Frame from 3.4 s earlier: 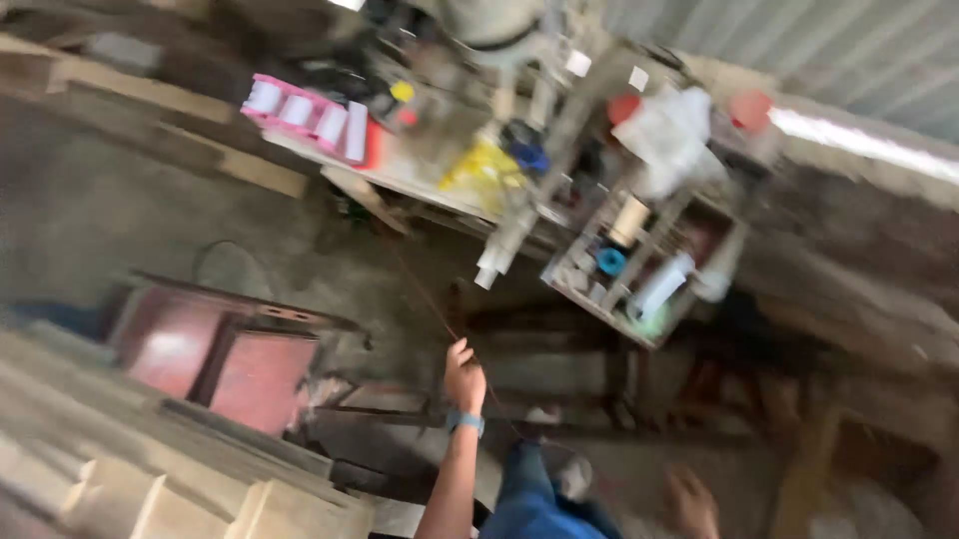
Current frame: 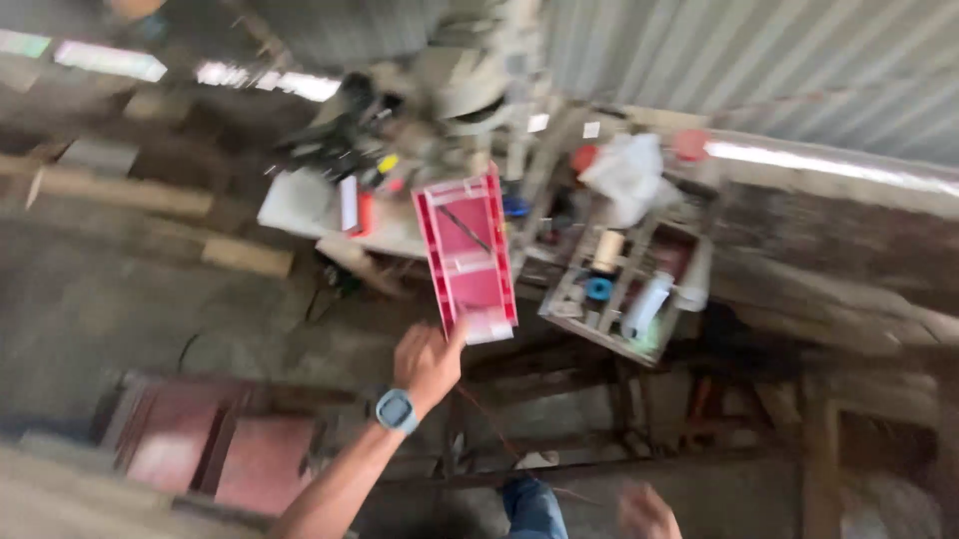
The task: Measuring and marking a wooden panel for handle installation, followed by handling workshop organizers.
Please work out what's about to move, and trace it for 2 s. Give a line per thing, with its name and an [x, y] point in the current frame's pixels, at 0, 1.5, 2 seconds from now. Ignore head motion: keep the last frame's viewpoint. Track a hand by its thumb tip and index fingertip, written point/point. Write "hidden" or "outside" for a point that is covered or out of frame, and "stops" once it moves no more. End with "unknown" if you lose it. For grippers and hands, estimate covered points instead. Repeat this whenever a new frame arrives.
pink plastic organizer tray: [466, 258] [717, 439] [678, 420]
left hand: [447, 335]/[465, 320] [563, 394]/[572, 383] [503, 309]/[486, 288]
right hand: [622, 485]/[623, 464] [688, 492]/[718, 448] [666, 477]/[680, 443]

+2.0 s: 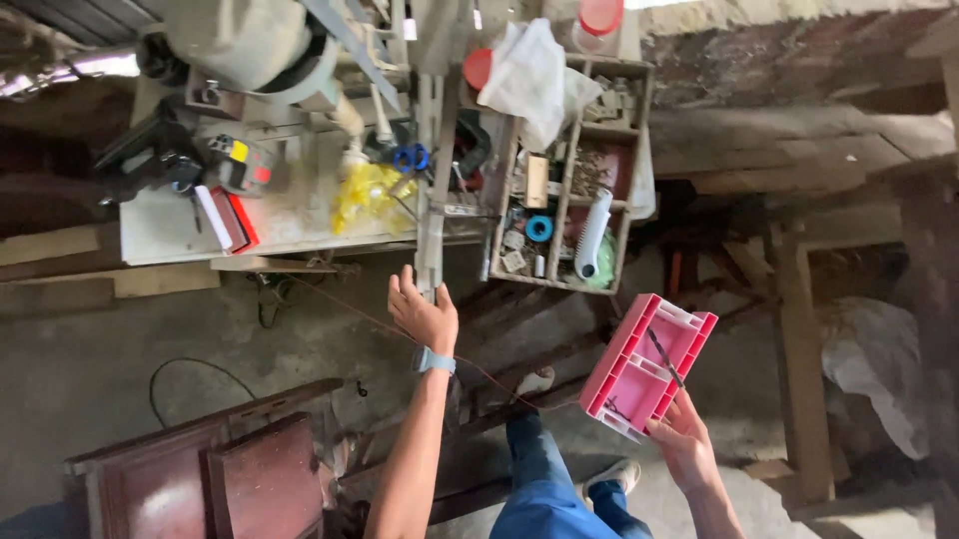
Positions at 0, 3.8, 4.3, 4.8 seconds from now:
pink plastic organizer tray: [649, 367] hidden hidden [526, 263]
small metal drill bit: [196, 214] hidden [188, 216] [188, 236]
left hand: [439, 284]/[411, 267] [199, 209]/[201, 210] [216, 230]/[207, 233] [201, 253]/[199, 254]

